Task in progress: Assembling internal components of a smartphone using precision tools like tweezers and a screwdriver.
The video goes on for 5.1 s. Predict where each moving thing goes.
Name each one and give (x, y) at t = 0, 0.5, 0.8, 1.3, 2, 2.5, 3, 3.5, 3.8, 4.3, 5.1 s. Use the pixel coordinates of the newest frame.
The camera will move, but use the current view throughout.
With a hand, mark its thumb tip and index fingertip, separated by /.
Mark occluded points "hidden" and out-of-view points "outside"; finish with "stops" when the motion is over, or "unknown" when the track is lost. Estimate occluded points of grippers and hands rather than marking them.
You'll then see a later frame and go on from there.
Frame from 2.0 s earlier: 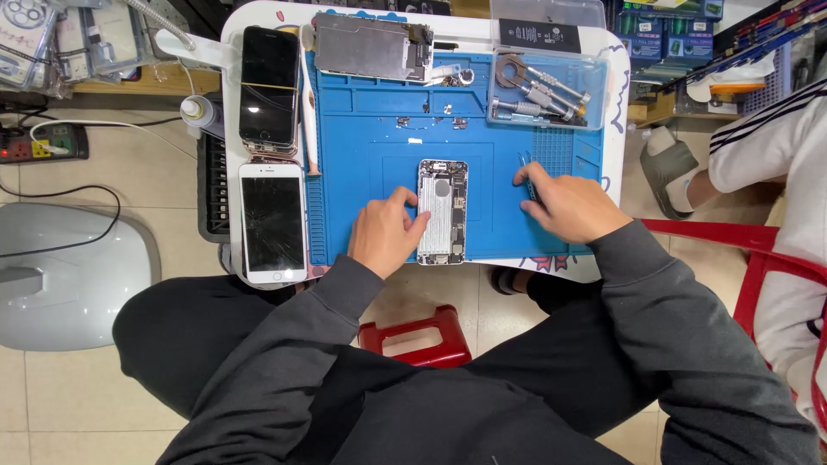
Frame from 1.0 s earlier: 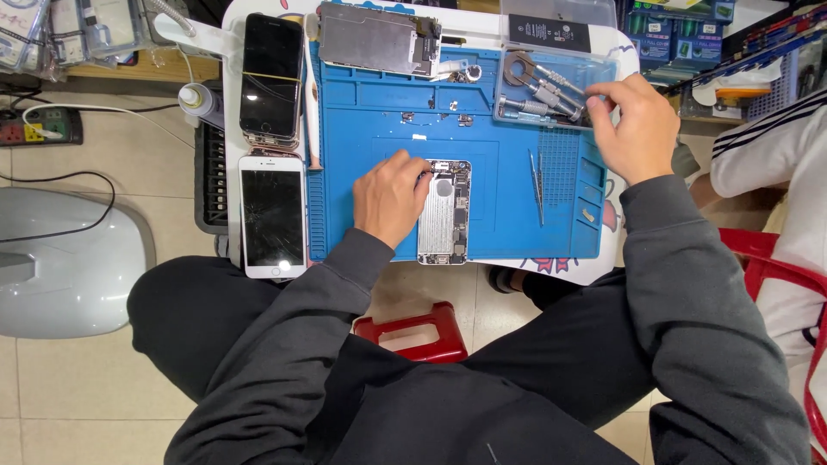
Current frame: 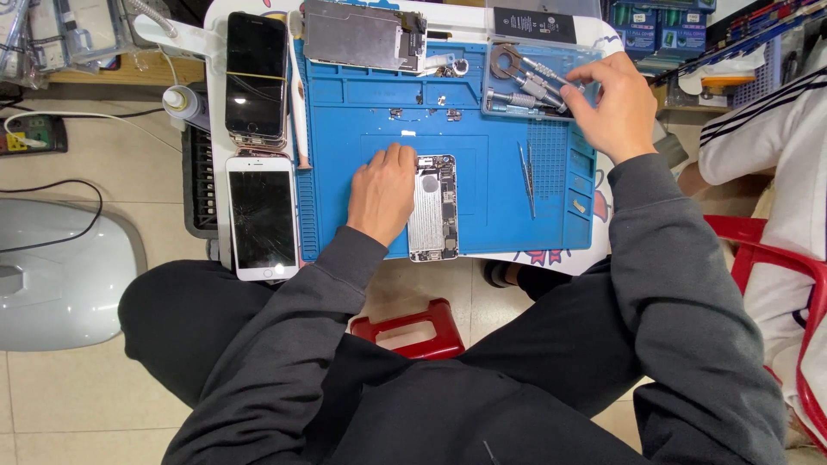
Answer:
gray precision screwdriver: (540, 92) (540, 91) (541, 92) (538, 93) (497, 139) (494, 133) (479, 146) (479, 146) (477, 147) (472, 160) (464, 161)
left hand: (388, 174)/(404, 175) (406, 167)/(409, 169) (410, 164)/(410, 168) (413, 166)/(412, 166) (412, 172)/(412, 165) (411, 179)/(414, 171) (411, 178)/(414, 167) (411, 178)/(413, 166) (411, 178)/(413, 167) (414, 178)/(414, 168) (435, 197)/(433, 170)
right hand: (566, 86)/(568, 79) (552, 95)/(558, 99) (552, 99)/(557, 98) (561, 83)/(561, 85) (485, 141)/(484, 137) (484, 135)/(478, 135) (471, 148)/(463, 150) (468, 149)/(464, 149) (467, 151)/(463, 151) (458, 158)/(462, 159) (458, 157)/(462, 158)

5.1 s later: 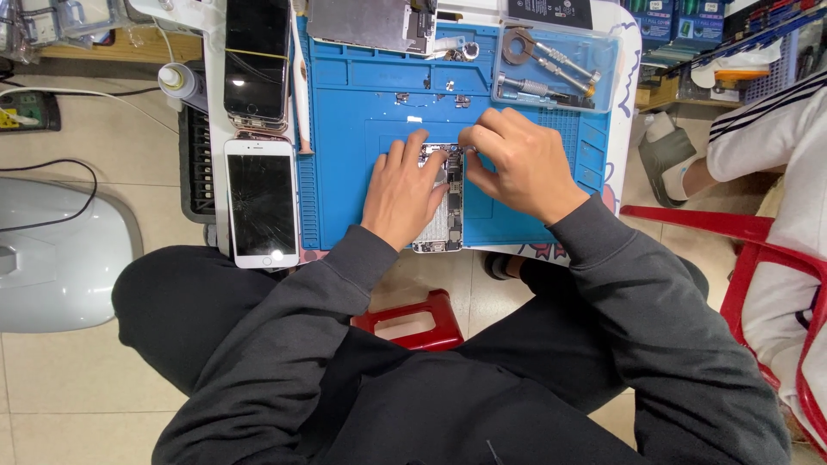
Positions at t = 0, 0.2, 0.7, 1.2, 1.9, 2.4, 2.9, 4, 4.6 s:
gray precision screwdriver: (473, 150) (473, 148) (476, 149) (476, 147) (481, 147) (484, 143) (488, 142) (498, 144) (580, 68)
left hand: (441, 186)/(439, 159) (440, 186)/(439, 159) (442, 186)/(440, 159) (441, 186)/(440, 158) (441, 185)/(439, 158) (441, 186)/(440, 157) (442, 186)/(441, 157) (451, 165)/(447, 168) (457, 168)/(452, 165)
right hand: (467, 145)/(471, 147) (472, 144)/(475, 142) (488, 143)/(481, 141) (486, 139)/(481, 137) (479, 143)/(480, 135) (478, 148)/(478, 134) (483, 144)/(484, 135) (490, 145)/(495, 135) (577, 72)/(580, 61)

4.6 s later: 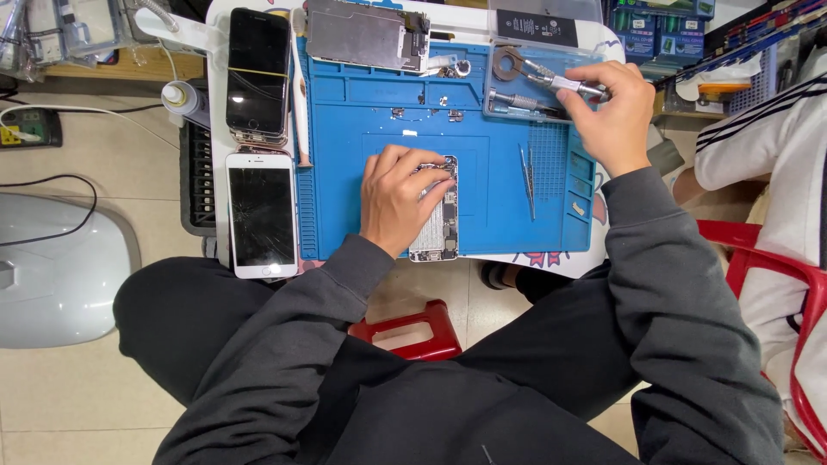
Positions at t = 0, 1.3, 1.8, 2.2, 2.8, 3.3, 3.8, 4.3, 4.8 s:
curved metal tweezers: (529, 181) (532, 182) (544, 159) (533, 152) (577, 199) (552, 209) (546, 211) (539, 202) (538, 199)
left hand: (451, 179)/(446, 177) (453, 175)/(451, 177) (456, 176)/(458, 178) (456, 179)/(457, 182) (456, 185)/(463, 186) (461, 189)/(466, 189) (460, 190)/(465, 190) (460, 191)/(467, 192) (465, 196)/(471, 196)
right hand: (563, 87)/(566, 77) (544, 171)/(527, 167) (531, 150)/(534, 139) (521, 157)/(518, 146) (518, 196)/(522, 197) (503, 198)/(500, 199) (498, 198)/(495, 200) stops

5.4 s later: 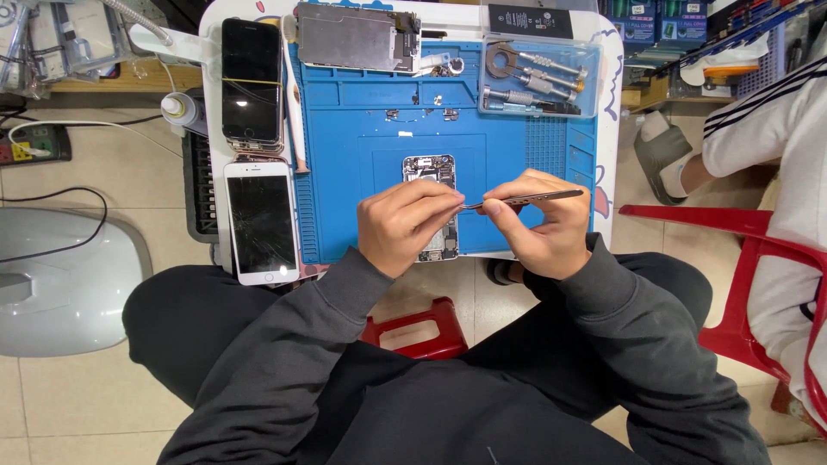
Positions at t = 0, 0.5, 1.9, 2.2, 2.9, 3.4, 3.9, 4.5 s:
curved metal tweezers: (523, 199) (546, 144) (534, 136) (514, 143) (477, 172) stops
left hand: (456, 199)/(463, 201) (448, 206)/(445, 181) (437, 214)/(439, 187) stops
right hand: (485, 195)/(484, 200) (522, 139)/(517, 141) (514, 133)/(511, 130) (485, 140)/(484, 138) (466, 172)/(464, 168) stops

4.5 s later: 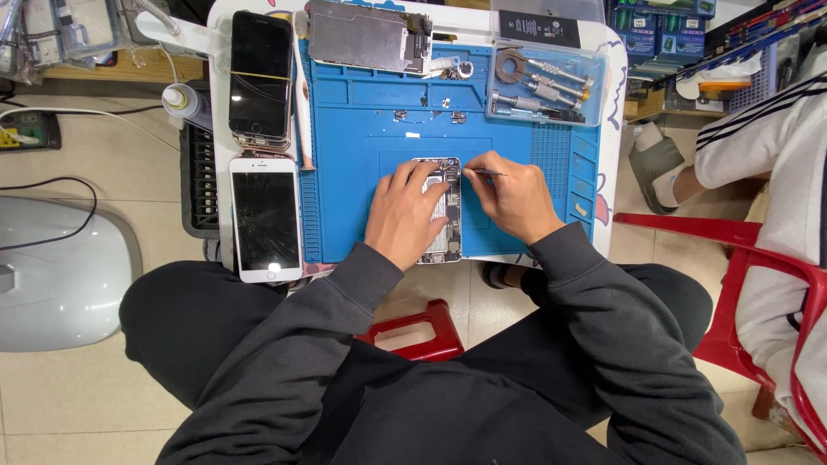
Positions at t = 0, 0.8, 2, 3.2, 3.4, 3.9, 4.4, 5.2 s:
curved metal tweezers: (483, 172) (483, 171) (481, 173) (535, 136) (536, 135) (538, 132) (536, 132) (516, 158)
right hand: (472, 173)/(472, 171) (472, 172)/(472, 171) (471, 173)/(470, 171) (513, 133)/(510, 137) (514, 133)/(510, 136) (519, 130)/(515, 134) (517, 130)/(514, 128) (498, 154)/(491, 149)

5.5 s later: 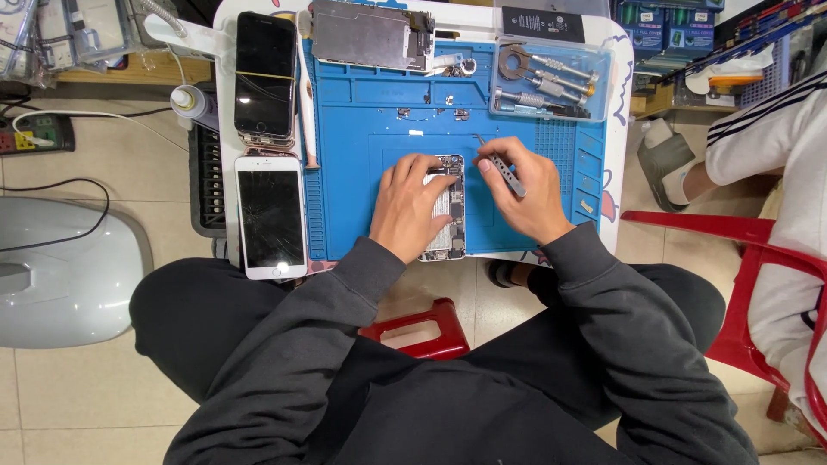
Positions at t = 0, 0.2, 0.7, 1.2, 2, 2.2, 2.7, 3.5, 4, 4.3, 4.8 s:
opened smartphone chassis: (441, 208) (441, 207) (438, 208) (438, 208) (438, 207) (439, 207) (440, 206) (439, 207) (438, 227) stops
curved metal tweezers: (501, 168) (495, 166) (481, 158) (470, 154) (466, 155) (475, 151) (551, 154) (553, 182) stops
left hand: (444, 218)/(450, 183) (443, 218)/(450, 181) (416, 175)/(415, 164) (423, 177)/(419, 167) (420, 180)/(415, 168) (421, 180)/(416, 169) (429, 189)/(431, 168) (428, 191)/(427, 150) (428, 198)/(420, 164) (427, 213)/(437, 206) (414, 268)/(451, 221)
right hand: (484, 159)/(480, 153) (476, 161)/(477, 150) (463, 167)/(461, 161) (454, 166)/(451, 163) (448, 174)/(450, 163) (456, 164)/(454, 158) (541, 167)/(534, 168) (473, 196)/(477, 204) (454, 202)/(459, 209) (501, 146)/(501, 151) (568, 92)/(567, 90)

